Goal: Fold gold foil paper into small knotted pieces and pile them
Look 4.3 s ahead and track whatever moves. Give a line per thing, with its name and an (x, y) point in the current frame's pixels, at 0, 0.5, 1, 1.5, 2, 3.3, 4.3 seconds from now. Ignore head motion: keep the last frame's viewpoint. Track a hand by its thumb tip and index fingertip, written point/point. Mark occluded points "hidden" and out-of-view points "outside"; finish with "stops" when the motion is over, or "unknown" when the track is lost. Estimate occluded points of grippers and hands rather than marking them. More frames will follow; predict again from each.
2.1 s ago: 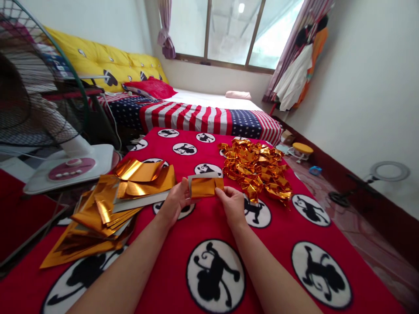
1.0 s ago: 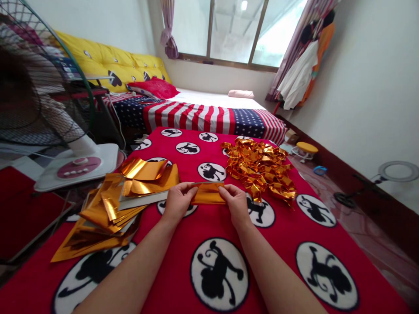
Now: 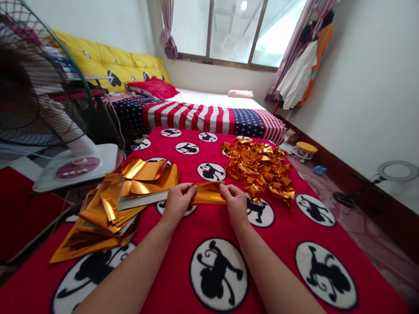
gold foil paper sheet: (209, 194) (209, 195) (210, 194) (210, 195) (208, 196) (208, 201) (206, 203)
left hand: (199, 186)/(199, 192) (201, 188)/(200, 190) (202, 187)/(200, 192) (201, 187)/(200, 191) (200, 187)/(199, 190) (198, 193)/(197, 193) (204, 207)/(205, 197)
right hand: (222, 185)/(222, 195) (222, 185)/(222, 191) (223, 185)/(222, 191) (222, 185)/(221, 190) (221, 187)/(220, 191) (219, 194)/(219, 197) (214, 183)/(216, 177)

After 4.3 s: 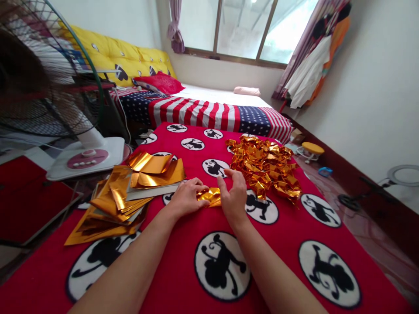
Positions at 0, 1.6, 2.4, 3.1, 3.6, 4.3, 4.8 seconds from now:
gold foil paper sheet: (211, 197) (204, 194) (214, 198) (212, 197) (208, 181) (212, 180) (217, 178)
left hand: (208, 201)/(209, 192) (239, 207)/(233, 182) (206, 196)/(206, 181) (209, 196)/(204, 172) (206, 183)/(204, 178) (210, 191)/(210, 191) (204, 189)/(203, 193)
right hand: (219, 178)/(222, 172) (213, 202)/(214, 182) (230, 197)/(230, 183) (220, 196)/(223, 185) (216, 185)/(217, 182) (210, 189)/(212, 191) (216, 187)/(220, 193)

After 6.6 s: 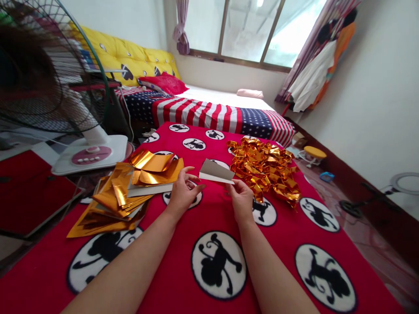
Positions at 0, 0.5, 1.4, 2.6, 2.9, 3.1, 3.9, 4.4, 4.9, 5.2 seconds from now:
gold foil paper sheet: (217, 172) (212, 181) (213, 189) stops
left hand: (205, 184)/(195, 169) (198, 190)/(206, 182) (198, 198)/(211, 194) (204, 192)/(201, 198) (203, 191)/(199, 197) (202, 191)/(198, 197) (201, 189)/(198, 196) (201, 189)/(197, 196) stops
right hand: (227, 181)/(227, 183) (224, 185)/(224, 184) (227, 201)/(215, 200) (224, 195)/(228, 201) (227, 191)/(227, 198) stops

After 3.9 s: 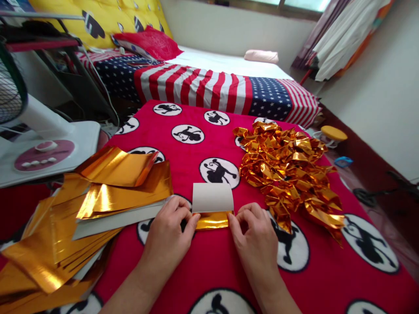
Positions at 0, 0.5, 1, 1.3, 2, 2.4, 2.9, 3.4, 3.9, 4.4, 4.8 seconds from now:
gold foil paper sheet: (213, 206) (213, 206) (212, 205) (213, 206) (214, 207) (213, 208) (213, 208) (214, 224) (213, 211) (213, 209) (213, 207)
left hand: (196, 213)/(191, 224) (196, 212)/(191, 225) (196, 212)/(191, 224) (194, 212)/(191, 218) (200, 214)/(202, 214) (206, 222)/(202, 214) (202, 222)/(203, 214) unknown
right hand: (232, 213)/(237, 226) (232, 212)/(237, 225) (233, 213)/(237, 225) (233, 213)/(237, 227) (236, 215)/(233, 216) (216, 219)/(232, 216) (240, 220)/(233, 218) (138, 286)/(180, 217) (211, 256)/(228, 216) (224, 245)/(220, 215) (223, 253)/(226, 217)

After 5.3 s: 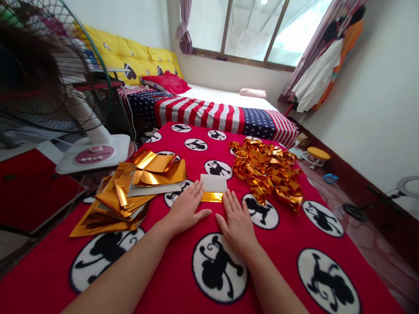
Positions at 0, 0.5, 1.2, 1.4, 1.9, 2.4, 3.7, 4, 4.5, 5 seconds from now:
gold foil paper sheet: (213, 188) (213, 189) (213, 190) (212, 189) (215, 195) (213, 207) (212, 199) (212, 198) (213, 200) (214, 202)
left hand: (211, 210)/(207, 188) (204, 201)/(205, 185) (207, 208)/(208, 192) (206, 204)/(209, 196) (211, 185)/(208, 181) (211, 193)/(209, 185) (209, 195)/(210, 195) (210, 195)/(210, 196) (212, 196)/(209, 191) (210, 195)/(207, 188)
right hand: (218, 214)/(223, 195) (219, 207)/(209, 199) (223, 203)/(222, 200) (223, 201)/(222, 202) (232, 192)/(236, 180) (227, 195)/(222, 194) (223, 199)/(221, 197) (223, 198)/(228, 198) stops

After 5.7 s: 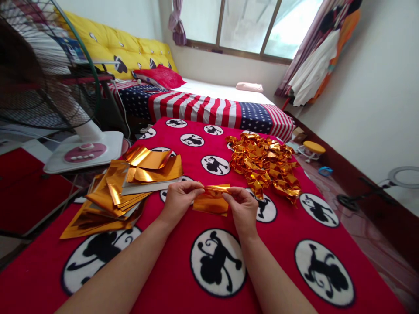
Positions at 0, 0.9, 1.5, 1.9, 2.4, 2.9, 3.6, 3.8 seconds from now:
left hand: (205, 190)/(204, 188) (212, 195)/(210, 193) (210, 192)/(208, 191) (210, 193)/(209, 191) (208, 189)/(207, 188) stops

